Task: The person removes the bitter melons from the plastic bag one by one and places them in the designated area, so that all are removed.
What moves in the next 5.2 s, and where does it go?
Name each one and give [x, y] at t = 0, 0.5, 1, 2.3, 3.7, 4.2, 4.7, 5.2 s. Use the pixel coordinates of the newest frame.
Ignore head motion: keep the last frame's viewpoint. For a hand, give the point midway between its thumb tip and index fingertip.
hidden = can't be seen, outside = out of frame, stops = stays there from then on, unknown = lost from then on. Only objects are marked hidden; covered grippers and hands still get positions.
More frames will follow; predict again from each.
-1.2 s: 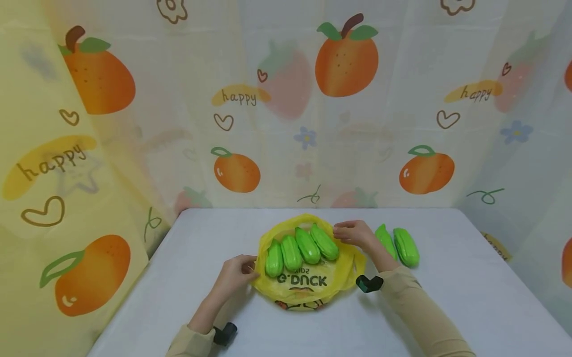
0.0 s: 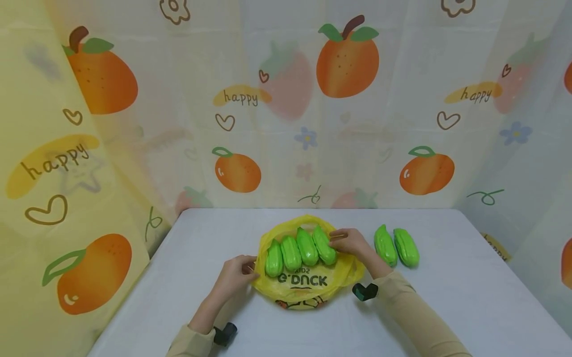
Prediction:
green bitter melon: [324, 246] [324, 248] [324, 250] [326, 249] [325, 249] [330, 247] [338, 245] [349, 241]
right hand: [323, 239] [323, 244] [322, 246] [322, 245] [323, 246] [327, 243] [334, 241] [346, 237]

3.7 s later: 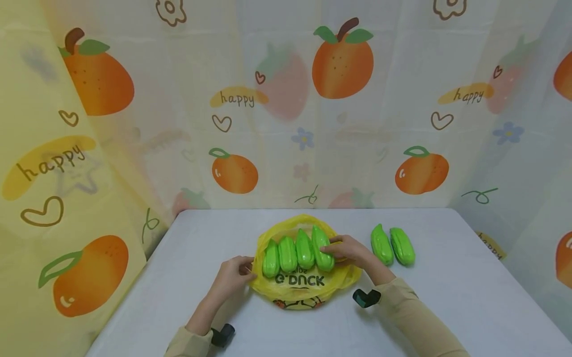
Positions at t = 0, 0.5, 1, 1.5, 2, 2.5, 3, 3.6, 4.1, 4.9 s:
green bitter melon: [322, 249] [327, 247] [335, 244] [345, 241] [357, 238] [372, 234] [391, 229] [408, 230] [418, 232] [425, 242]
right hand: [320, 246] [324, 243] [331, 240] [342, 236] [354, 234] [369, 229] [388, 225] [406, 225] [417, 229] [425, 236]

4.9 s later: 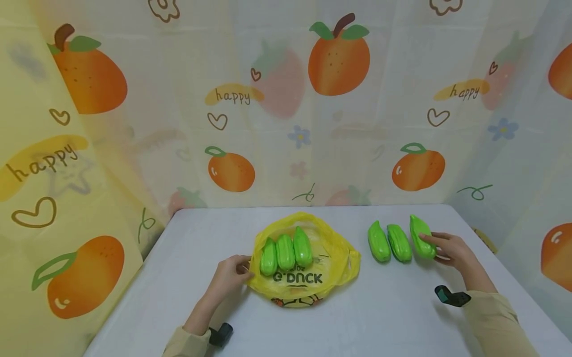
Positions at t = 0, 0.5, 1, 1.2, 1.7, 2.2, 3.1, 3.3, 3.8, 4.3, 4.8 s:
right hand: [422, 232] [419, 235] [416, 236] [416, 237] [419, 237] [420, 239] [421, 240] [425, 238] [431, 230] [407, 216] [379, 215]

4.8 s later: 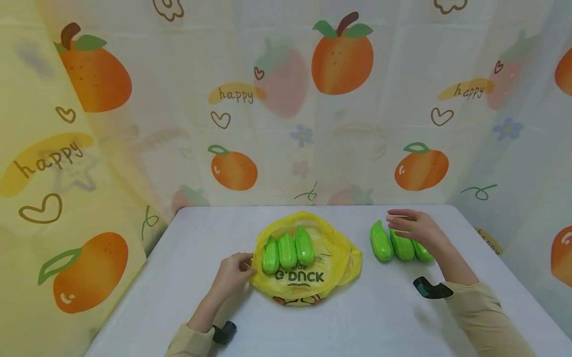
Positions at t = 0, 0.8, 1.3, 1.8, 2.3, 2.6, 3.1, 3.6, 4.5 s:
right hand: [381, 214] [338, 221] [322, 223] [311, 224] [306, 229] [303, 233] [300, 238] [299, 243] [299, 245]

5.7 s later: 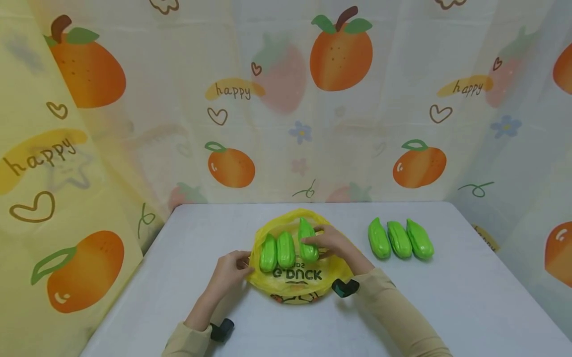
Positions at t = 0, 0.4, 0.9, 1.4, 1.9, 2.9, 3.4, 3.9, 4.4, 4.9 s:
green bitter melon: [307, 240] [309, 240] [312, 241] [318, 240] [328, 241] [350, 246] [361, 251] [372, 257] [382, 267] [389, 278]
right hand: [303, 235] [303, 235] [306, 235] [313, 234] [322, 235] [343, 241] [354, 245] [366, 251] [375, 260] [382, 269]

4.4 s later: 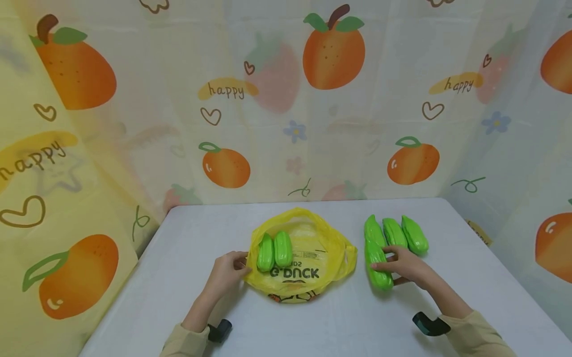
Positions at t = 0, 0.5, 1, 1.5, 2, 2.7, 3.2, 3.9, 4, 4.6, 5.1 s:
green bitter melon: [378, 264] [385, 274] stops
right hand: [371, 257] [378, 265] [383, 270] [383, 270] [383, 270] [385, 269] [389, 262] [380, 241] [376, 239] [347, 230] [327, 226]

